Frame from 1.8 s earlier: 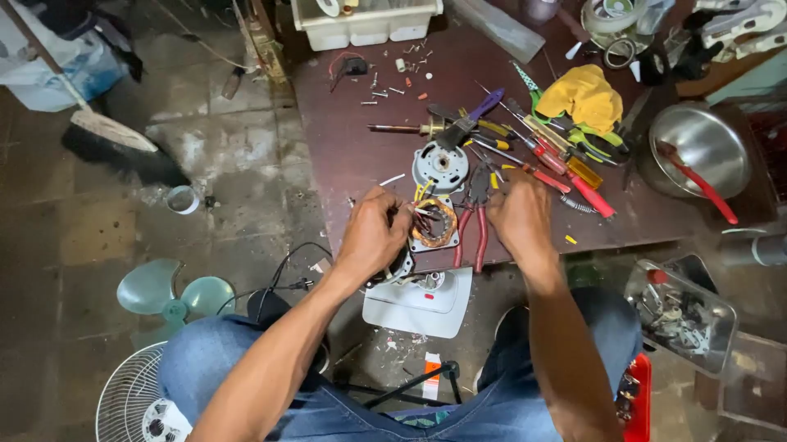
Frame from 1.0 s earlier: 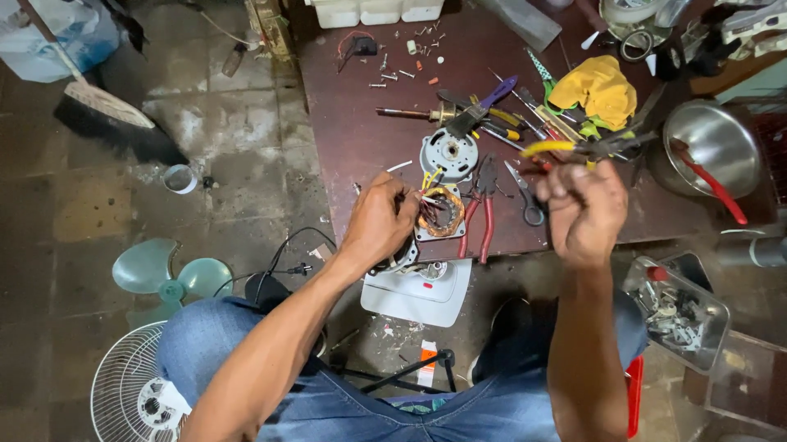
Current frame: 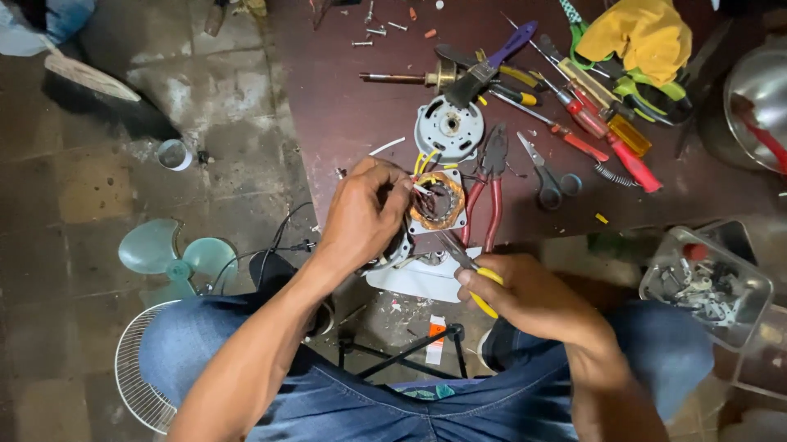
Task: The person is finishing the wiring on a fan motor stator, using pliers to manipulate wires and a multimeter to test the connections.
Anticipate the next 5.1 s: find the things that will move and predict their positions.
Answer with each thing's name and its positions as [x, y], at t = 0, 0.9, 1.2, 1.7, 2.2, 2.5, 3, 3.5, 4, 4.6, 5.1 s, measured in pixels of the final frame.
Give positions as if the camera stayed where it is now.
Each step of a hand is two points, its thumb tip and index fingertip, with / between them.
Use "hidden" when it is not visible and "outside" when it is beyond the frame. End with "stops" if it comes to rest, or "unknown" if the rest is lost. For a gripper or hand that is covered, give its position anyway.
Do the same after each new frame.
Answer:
yellow-handled pliers: [473, 273] [455, 243] [458, 233] [453, 226] [450, 231] [449, 231] [450, 224] [446, 227] [444, 233] [548, 247] [523, 154]
right hand: [462, 275]/[474, 305] [442, 250]/[461, 278] [456, 244]/[473, 259] [456, 240]/[472, 253] [448, 238]/[462, 246] [446, 235]/[456, 244] [451, 237]/[464, 246] [445, 234]/[457, 233] [436, 241]/[446, 247] [517, 244]/[534, 275] [509, 164]/[541, 161]

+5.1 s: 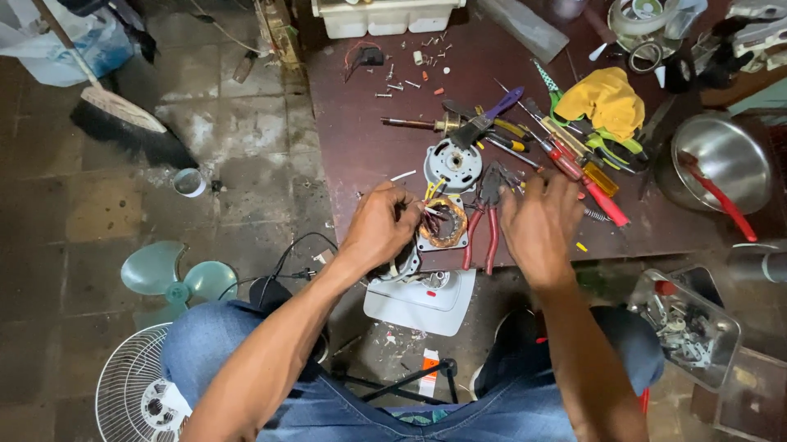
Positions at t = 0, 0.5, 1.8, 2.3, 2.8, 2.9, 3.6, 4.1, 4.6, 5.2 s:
left hand: [416, 210]/[414, 215] [416, 208]/[413, 213] [418, 209]/[418, 213] [417, 210]/[417, 215] [408, 203]/[414, 206] [397, 195]/[406, 198] [409, 223]/[414, 207] [405, 223]/[418, 216] [400, 213]/[412, 205] [409, 224]/[411, 205]
right hand: [505, 193]/[531, 192] [425, 238]/[435, 234] [436, 247]/[440, 250] [436, 255]/[441, 266] [520, 200]/[520, 202] [531, 198]/[533, 195] [425, 222]/[431, 223] [443, 223]/[437, 221] [449, 227]/[447, 224] [434, 245]/[439, 231]

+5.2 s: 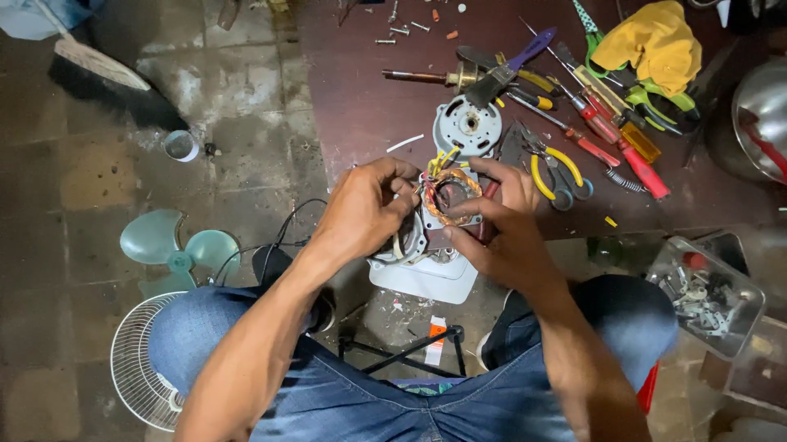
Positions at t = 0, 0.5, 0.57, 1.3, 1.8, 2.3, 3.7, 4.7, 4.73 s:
right hand: [443, 228]/[449, 212] [451, 226]/[456, 216] [451, 224]/[457, 218] [444, 227]/[476, 174] [433, 239]/[439, 206] [443, 228]/[481, 161] [439, 216]/[440, 191] [436, 215]/[443, 196] [436, 216]/[445, 196]

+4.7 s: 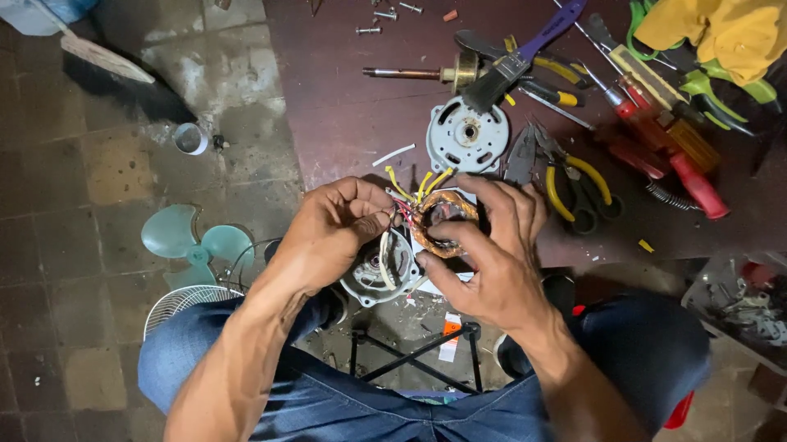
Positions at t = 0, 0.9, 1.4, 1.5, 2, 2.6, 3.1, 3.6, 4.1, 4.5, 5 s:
left hand: [388, 221]/[391, 210] [386, 220]/[393, 211] [388, 220]/[393, 211] [388, 221]/[393, 212] [388, 220]/[393, 211] [388, 221]/[393, 211] [388, 222]/[393, 210] [388, 222]/[391, 210] [371, 284]/[352, 210] [388, 276]/[372, 284] [393, 281]/[379, 282]
right hand: [421, 255]/[431, 232] [424, 269]/[445, 234] [430, 265]/[444, 254] [429, 263]/[443, 258] [430, 268]/[440, 251] [432, 259]/[440, 264] [434, 257]/[436, 262] [434, 265]/[455, 207] [439, 267]/[449, 195] stops

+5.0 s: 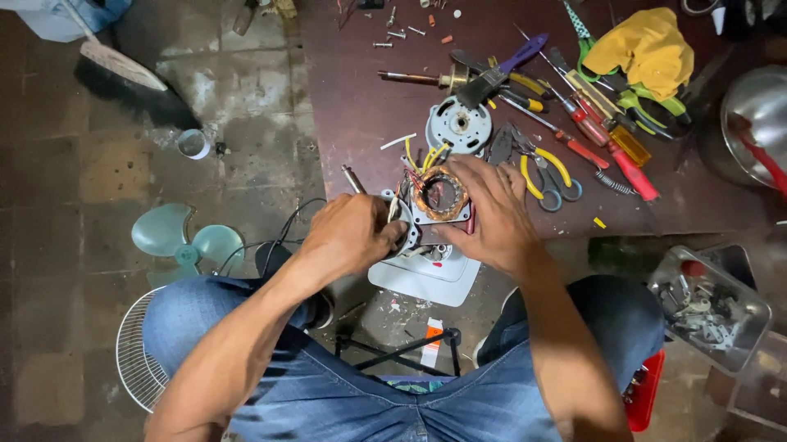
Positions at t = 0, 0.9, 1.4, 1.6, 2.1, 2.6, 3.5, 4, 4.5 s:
silver motor housing with white cable: [392, 226] [386, 214] [387, 210] [387, 210] [389, 211] [394, 213] [387, 215] stops
left hand: [400, 232]/[386, 239] [395, 213]/[385, 226] [392, 208]/[380, 208] [393, 208]/[380, 205] [398, 207]/[381, 187] [413, 187]/[387, 168] [409, 183]/[394, 168] [405, 179]/[397, 151] [405, 191]/[410, 163]
right hand: [438, 233]/[450, 164] [424, 218]/[467, 176] [426, 224]/[459, 190] [432, 222]/[458, 195] [432, 218]/[456, 188] [431, 219]/[455, 189] [426, 221]/[459, 192] [426, 218]/[460, 188] [430, 216]/[460, 191]

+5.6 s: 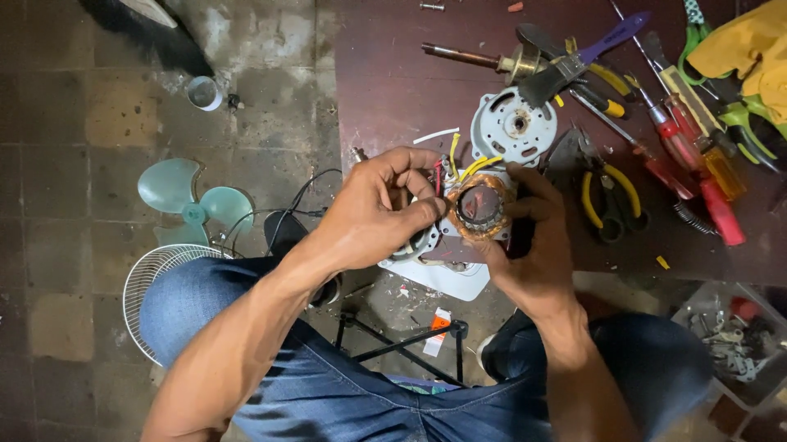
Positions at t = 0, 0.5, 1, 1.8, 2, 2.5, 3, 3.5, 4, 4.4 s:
left hand: [439, 208]/[446, 167] [419, 191]/[425, 159] [427, 207]/[438, 173] [432, 204]/[438, 171] stops
right hand: [462, 232]/[505, 215] [459, 238]/[510, 178] [458, 240]/[512, 172] [470, 248]/[519, 185] [470, 246]/[518, 183] stops

